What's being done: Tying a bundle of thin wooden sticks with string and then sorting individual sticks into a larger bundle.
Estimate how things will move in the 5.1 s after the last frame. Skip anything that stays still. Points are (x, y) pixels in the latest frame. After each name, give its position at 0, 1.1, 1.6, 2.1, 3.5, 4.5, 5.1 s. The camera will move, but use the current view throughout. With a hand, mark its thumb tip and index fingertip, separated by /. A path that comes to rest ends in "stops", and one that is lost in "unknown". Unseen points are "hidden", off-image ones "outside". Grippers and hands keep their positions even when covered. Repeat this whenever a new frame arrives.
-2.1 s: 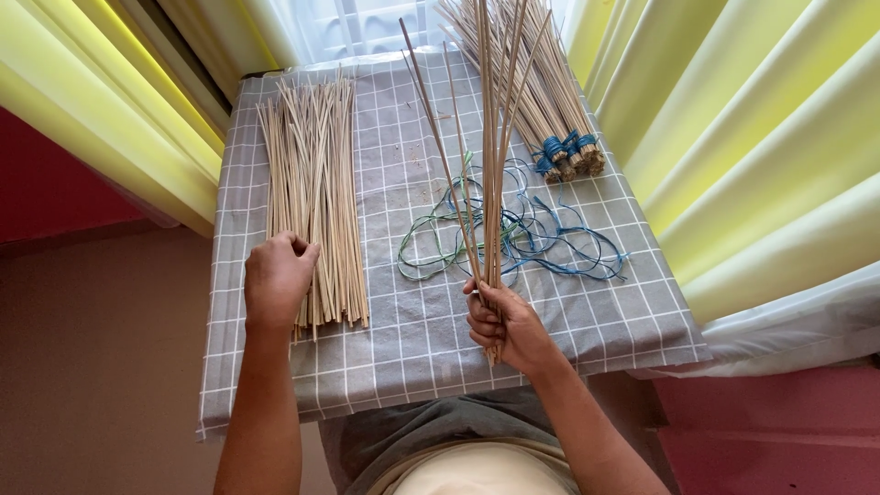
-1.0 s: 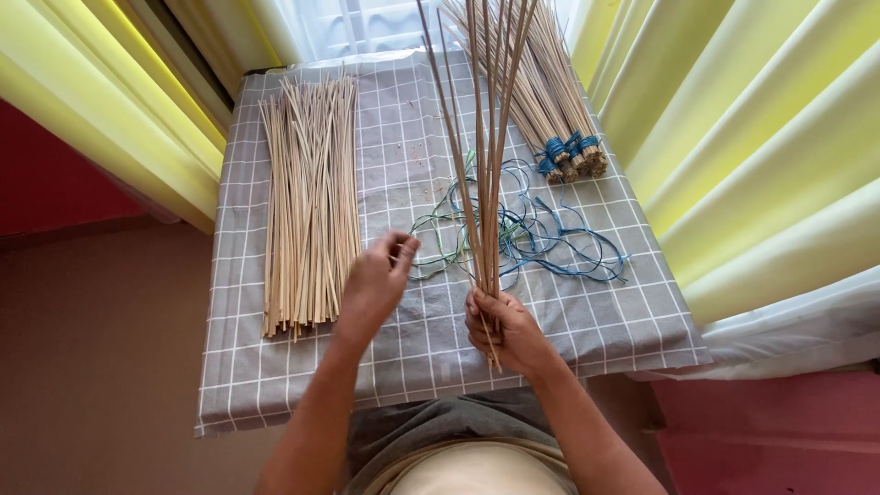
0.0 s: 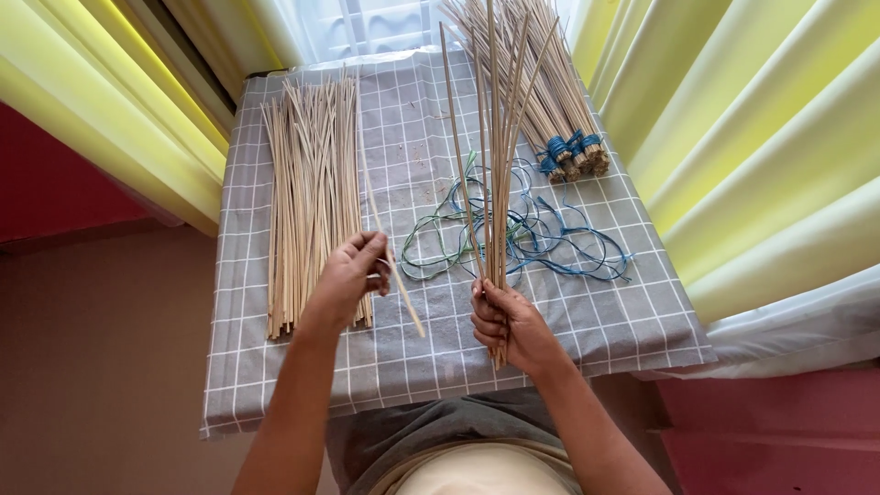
thin wooden stick: hidden hidden hidden hidden hidden (411, 241) (457, 199)
left hand: (382, 240)/(388, 246) (342, 229)/(319, 225) (340, 226)/(322, 226) (343, 226)/(321, 227) (447, 238)/(445, 240) (433, 273)/(431, 279) (367, 235)/(356, 244)

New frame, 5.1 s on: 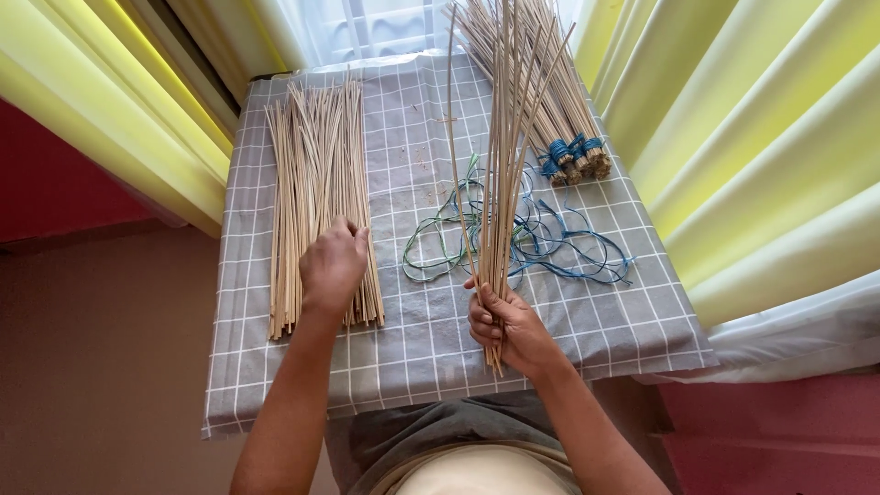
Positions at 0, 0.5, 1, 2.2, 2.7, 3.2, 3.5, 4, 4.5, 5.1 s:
pair of thin wooden sticks: hidden hidden (359, 205) (467, 256) (442, 217) (472, 217) hidden hidden hidden hidden
left hand: (368, 235)/(357, 243) (348, 237)/(343, 246) (351, 224)/(349, 225) (443, 280)/(459, 265) (444, 253)/(438, 233) (475, 260)/(467, 241) (407, 249)/(407, 254) (356, 264)/(345, 272) (348, 253)/(344, 260) (461, 267)/(461, 268)
right hand: (485, 283)/(467, 283) (487, 283)/(468, 286) (487, 283)/(467, 286) (488, 283)/(469, 285) (491, 281)/(472, 287) (470, 291)/(476, 303) (477, 287)/(475, 301) (481, 289)/(474, 305) (479, 290)/(471, 297) (477, 291)/(467, 295)

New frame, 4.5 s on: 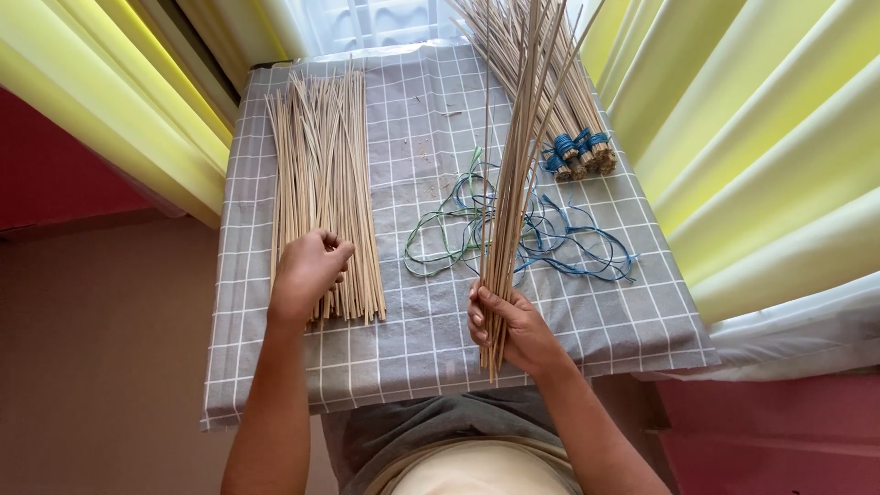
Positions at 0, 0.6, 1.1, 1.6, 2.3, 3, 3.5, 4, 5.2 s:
untied bundle of thin wooden sticks: (510, 193) (491, 191) (491, 191) (499, 187) (483, 189) (480, 187) (481, 188) (490, 192) (492, 193)
thin wooden stick: hidden hidden hidden hidden hidden hidden (331, 205) (455, 192) hidden
left hand: (349, 249)/(345, 256) (464, 264)/(463, 265) (364, 248)/(350, 254) (365, 238)/(364, 246) (403, 243)/(400, 246) (329, 233)/(318, 237) (330, 228)/(327, 232) (459, 262)/(458, 259) (333, 213)/(330, 215)

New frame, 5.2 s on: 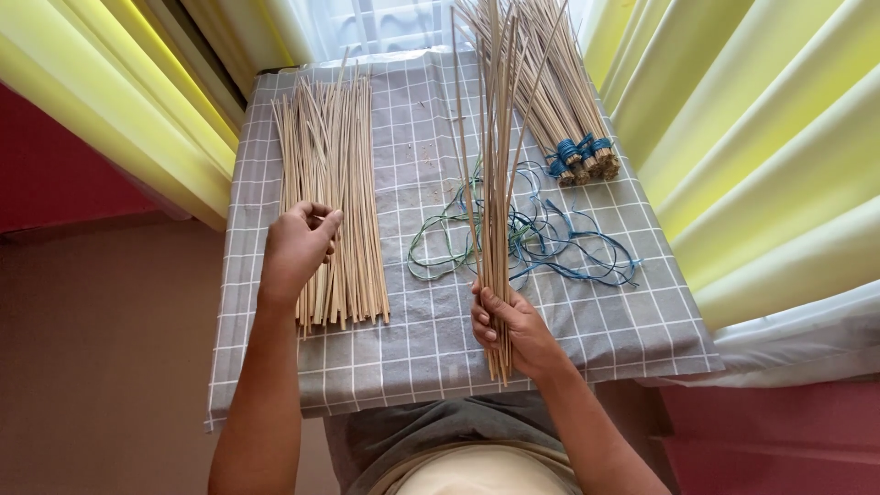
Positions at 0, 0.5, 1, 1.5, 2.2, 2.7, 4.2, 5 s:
thin wooden stick: (337, 190) (450, 192) (473, 201) (475, 201) hidden hidden hidden hidden
left hand: (339, 215)/(336, 218) (466, 254)/(462, 253) (352, 224)/(327, 223) (339, 225)/(334, 227) (465, 256)/(463, 249) (388, 238)/(374, 241) (476, 262)/(473, 262) (359, 219)/(343, 220)

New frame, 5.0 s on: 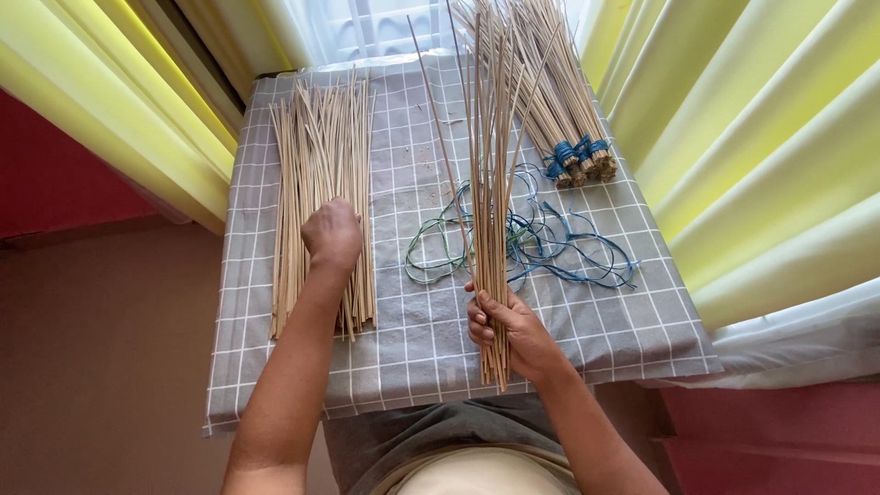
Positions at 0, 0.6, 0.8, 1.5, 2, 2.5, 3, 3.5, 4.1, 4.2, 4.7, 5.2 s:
thin wooden stick: hidden hidden hidden hidden hidden hidden (391, 208) (475, 238) (474, 235) (474, 236) (474, 235) hidden
left hand: (357, 222)/(341, 222) (362, 217)/(345, 221) (358, 218)/(345, 224) (349, 216)/(344, 214) (366, 219)/(347, 217) (360, 218)/(349, 219) (398, 206)/(390, 215) (471, 239)/(470, 245) (368, 247)/(351, 250) (368, 248)/(353, 250) (369, 244)/(357, 252) (465, 248)/(468, 250)

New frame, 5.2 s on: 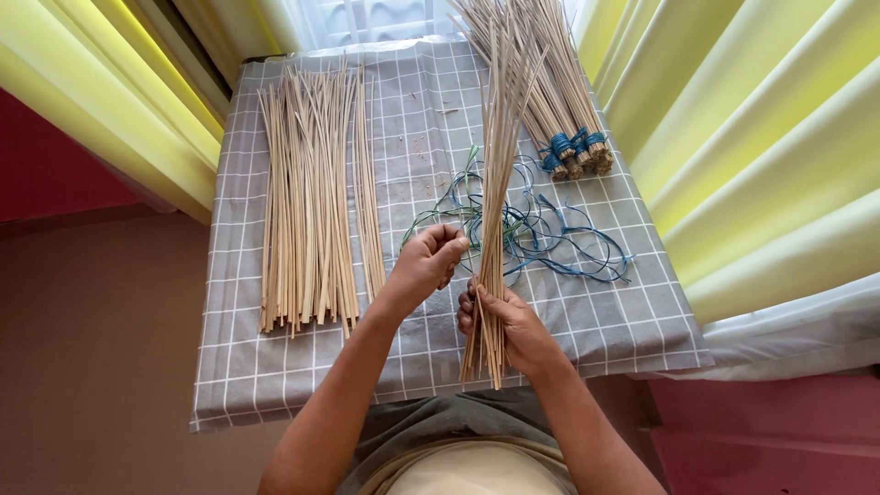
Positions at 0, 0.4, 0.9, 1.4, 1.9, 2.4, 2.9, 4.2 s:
left hand: (461, 240)/(464, 242) (442, 241)/(439, 247) (371, 221)/(335, 205) (322, 182)/(317, 182) (311, 110)/(284, 118) (308, 104)/(297, 117) (295, 34)/(288, 47) (359, 142)/(338, 133)

